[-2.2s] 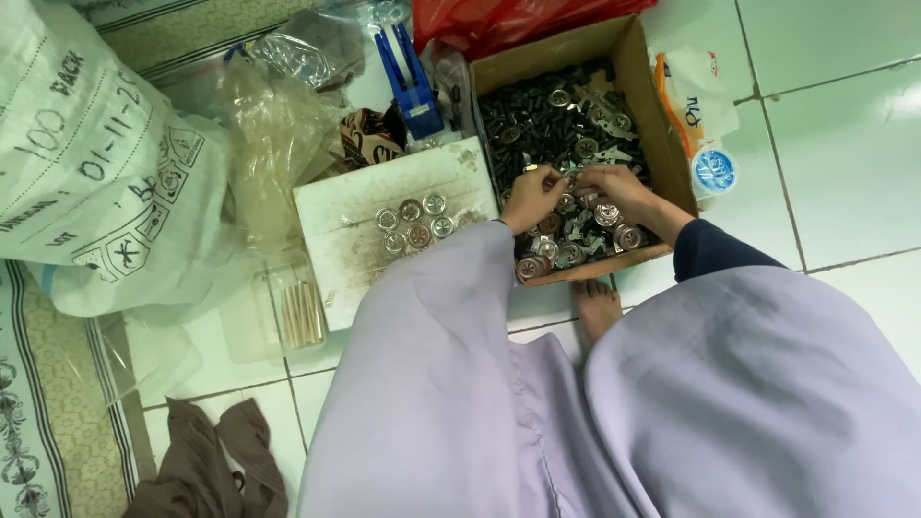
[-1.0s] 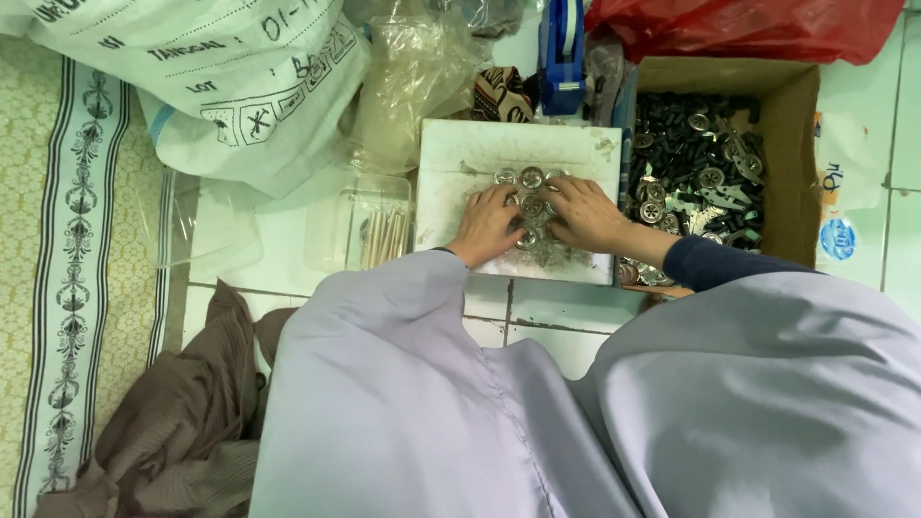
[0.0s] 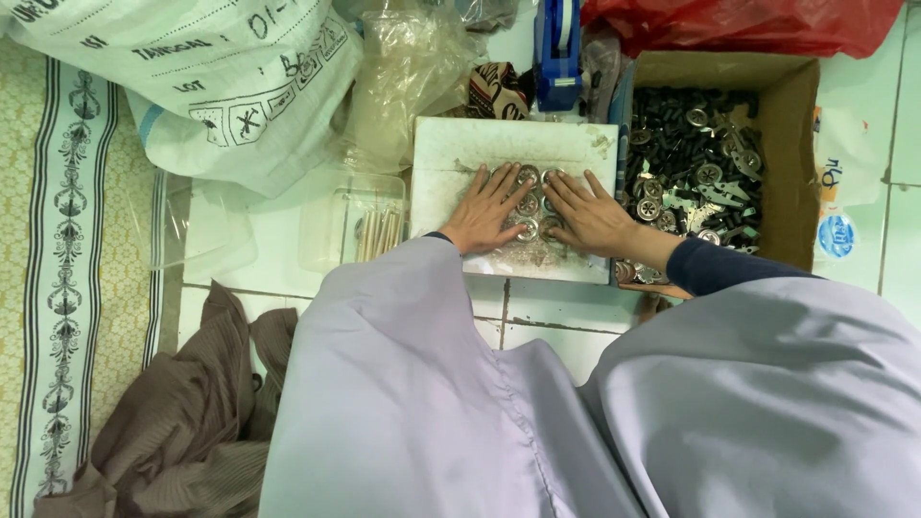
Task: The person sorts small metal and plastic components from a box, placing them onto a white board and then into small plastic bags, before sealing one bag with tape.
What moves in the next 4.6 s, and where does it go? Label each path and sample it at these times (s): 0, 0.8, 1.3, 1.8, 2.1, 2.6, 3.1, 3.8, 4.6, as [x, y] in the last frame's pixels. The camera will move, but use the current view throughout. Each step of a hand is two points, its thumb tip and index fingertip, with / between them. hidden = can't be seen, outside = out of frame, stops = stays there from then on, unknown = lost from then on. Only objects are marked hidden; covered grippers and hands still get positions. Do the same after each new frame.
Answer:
round silver metal button: hidden hidden hidden hidden hidden [674, 217] [683, 211] [534, 215] hidden
left hand: [528, 228]/[534, 181] [552, 215]/[555, 166] [655, 232]/[686, 183] [642, 242]/[650, 213] [639, 237]/[645, 216] [657, 222]/[663, 200] [674, 220]/[686, 197] [511, 225]/[523, 217] [501, 234]/[499, 183]
right hand: [546, 231]/[540, 186] [565, 221]/[564, 176] [683, 220]/[703, 179] [668, 259]/[671, 228] [660, 249]/[663, 224] [674, 227]/[676, 213] [699, 217]/[683, 204] [543, 225]/[528, 204] [527, 240]/[518, 192]

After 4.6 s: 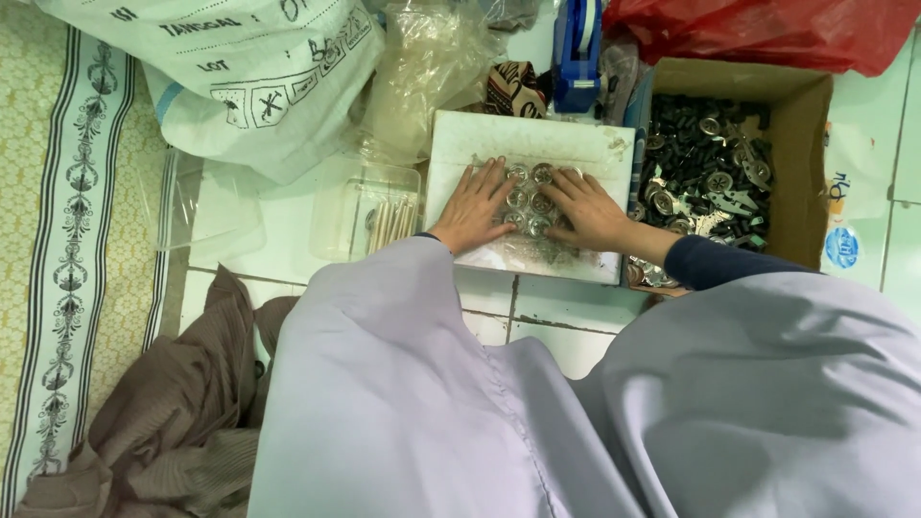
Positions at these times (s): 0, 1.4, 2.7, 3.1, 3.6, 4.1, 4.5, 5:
round silver metal button: hidden hidden hidden hidden hidden [688, 207] [666, 198] [631, 195]
left hand: [517, 227]/[519, 176] [514, 216]/[527, 178] [653, 248]/[668, 212] [643, 234]/[650, 210] [665, 216]/[665, 216] [681, 203]/[670, 199] [662, 202]/[656, 186] [624, 196]/[619, 183]
right hand: [544, 234]/[537, 186] [545, 229]/[534, 188] [680, 259]/[690, 214] [665, 259]/[662, 226] [664, 230]/[669, 209] [693, 204]/[685, 194] [695, 223]/[690, 201] [628, 200]/[628, 193]

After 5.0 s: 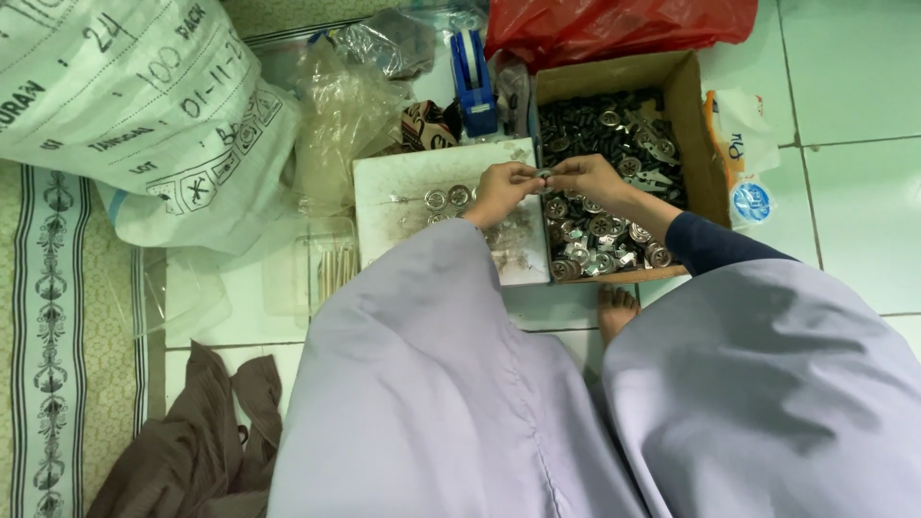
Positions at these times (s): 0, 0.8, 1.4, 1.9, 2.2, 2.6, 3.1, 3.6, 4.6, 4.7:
small clear plastic bag: hidden hidden hidden hidden hidden [315, 145] [392, 206] [417, 158] [423, 163] [423, 163]
round silver metal button: [544, 176] [416, 211] [411, 214] stops
left hand: [541, 179]/[536, 169] [413, 217]/[420, 216] [390, 208]/[388, 195] [341, 221]/[319, 202] [327, 213]/[290, 187] [310, 166]/[316, 173] [321, 173]/[334, 191] [348, 156]/[359, 162] [384, 177]/[371, 177] [375, 176]/[371, 179]
right hand: [546, 181]/[547, 176] [428, 224]/[425, 212] [407, 213]/[409, 204] [354, 192]/[337, 176] [331, 175]/[326, 174] [330, 132]/[329, 123] [430, 188]/[425, 193] [457, 129]/[461, 129] [466, 113]/[464, 120] [465, 111]/[463, 119]

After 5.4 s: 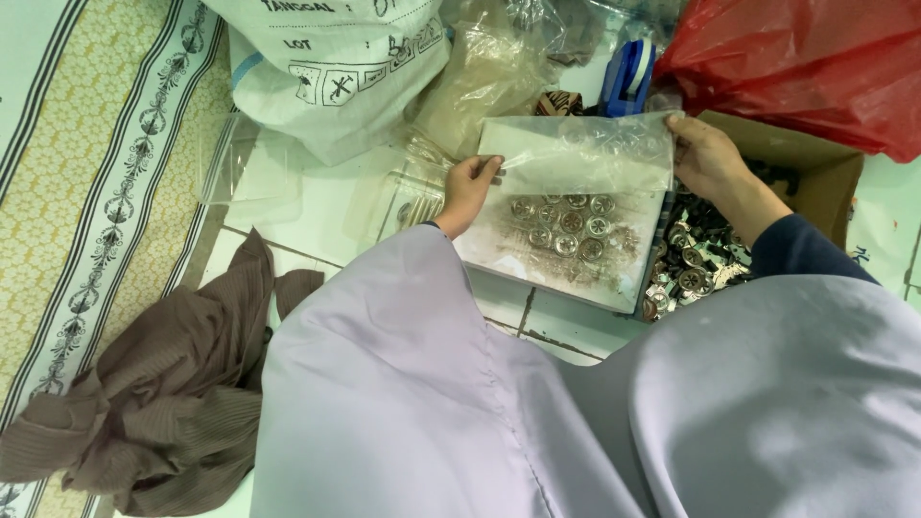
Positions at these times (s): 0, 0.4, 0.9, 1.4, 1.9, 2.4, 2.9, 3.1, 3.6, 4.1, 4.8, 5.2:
small clear plastic bag: [576, 154] [572, 153] [527, 171] [531, 168] [510, 179] [519, 171] [515, 175] [517, 172] [519, 198] [518, 206] [531, 212] [529, 215]
round silver metal button: [521, 207] [521, 207] hidden hidden hidden hidden [544, 207] [528, 199] [489, 194] [502, 200] hidden hidden
left hand: [500, 159]/[503, 161] [492, 156]/[497, 163] [532, 196]/[519, 199] [538, 198]/[535, 203] [548, 288]/[553, 281] [531, 227]/[542, 215] [557, 219]/[547, 202] [544, 211]/[535, 195] [507, 187]/[505, 187] [519, 204]/[516, 183] [536, 216]/[537, 189] [527, 205]/[521, 191]
right hand: [665, 117]/[664, 121] [663, 123]/[662, 112] [567, 181]/[564, 208] [564, 184]/[552, 179] [555, 196]/[536, 203] [554, 177]/[552, 164] [547, 196]/[547, 202] [540, 199]/[542, 202] [552, 177]/[544, 180] [530, 226]/[537, 203] [522, 216]/[525, 191] [555, 191]/[558, 190]

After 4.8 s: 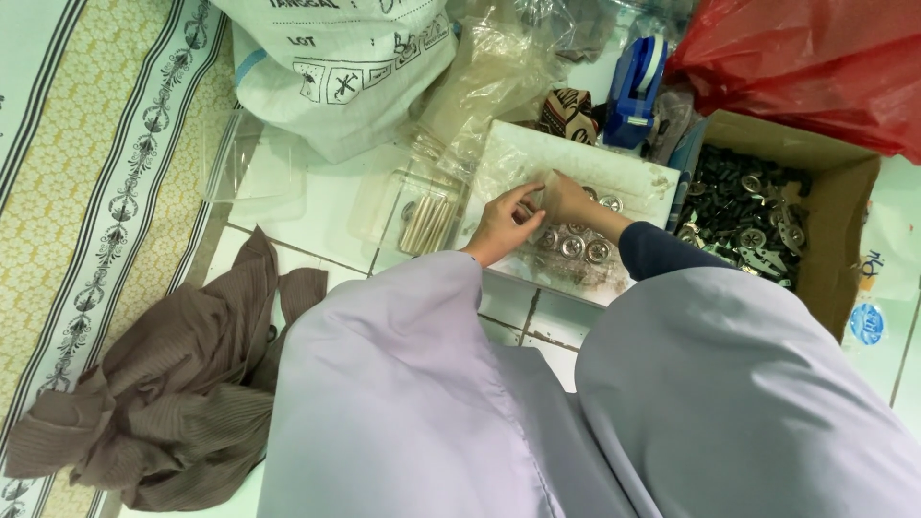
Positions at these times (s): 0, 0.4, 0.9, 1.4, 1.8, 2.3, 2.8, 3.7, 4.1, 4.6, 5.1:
small clear plastic bag: [535, 209] [533, 212] [546, 223] [535, 218] [534, 217] [497, 189] [539, 230] [540, 228] [521, 201] [550, 229] [548, 224]
round silver metal button: [547, 238] [547, 238] [547, 238] [547, 238] [547, 238] [547, 238] [547, 238] [547, 238] [547, 238] [553, 235] [593, 179]
round silver metal button: hidden [559, 185] [568, 194] [550, 201] [549, 206] hidden hidden hidden hidden hidden hidden
left hand: [540, 213]/[541, 185] [531, 202]/[525, 187] [548, 212]/[544, 203] [532, 198]/[528, 193] [529, 191]/[524, 186] [480, 173]/[475, 171] [549, 205]/[545, 199] [536, 203]/[538, 194] [494, 168]/[489, 166] [552, 204]/[553, 197] [551, 194]/[549, 188]
right hand: [526, 213]/[529, 187] [560, 188]/[563, 187] [565, 193]/[575, 195] [549, 196]/[558, 204] [541, 192]/[563, 183] [563, 203]/[564, 193] [562, 235]/[569, 229] [560, 211]/[548, 202] [560, 230]/[556, 198] [537, 241]/[542, 220] [597, 176]/[599, 166]

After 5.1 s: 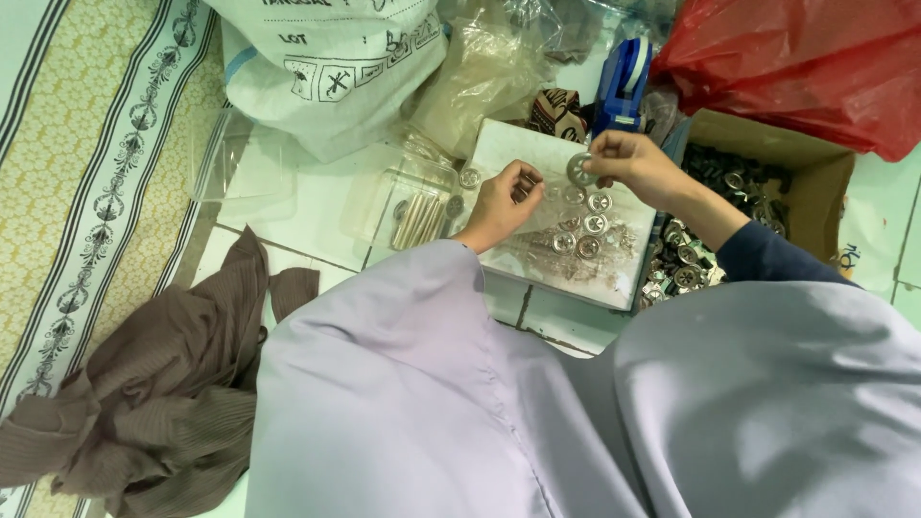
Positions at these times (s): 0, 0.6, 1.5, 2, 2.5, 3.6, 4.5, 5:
small clear plastic bag: [538, 216] [518, 198] [534, 210] [532, 212] [528, 184] [535, 218] [549, 228] [536, 228]
round silver metal button: [568, 189] [561, 184] [566, 146] hidden hidden hidden hidden hidden
round copper-tinted metal button: [570, 223] [570, 223] [570, 223] [570, 223] [570, 223] hidden [566, 217] [549, 214]
left hand: [541, 187]/[539, 181] [502, 170]/[498, 168] [528, 181]/[527, 176] [522, 181]/[525, 177] [513, 146]/[512, 145] [537, 186]/[537, 183] [545, 199]/[545, 193] [537, 195]/[536, 191]
right hand: [586, 168]/[588, 158] [564, 193]/[558, 174] [568, 149]/[567, 136] [561, 178]/[556, 161] [582, 201]/[575, 179] [557, 213]/[552, 197] [579, 223]/[561, 201] [555, 219]/[554, 205]

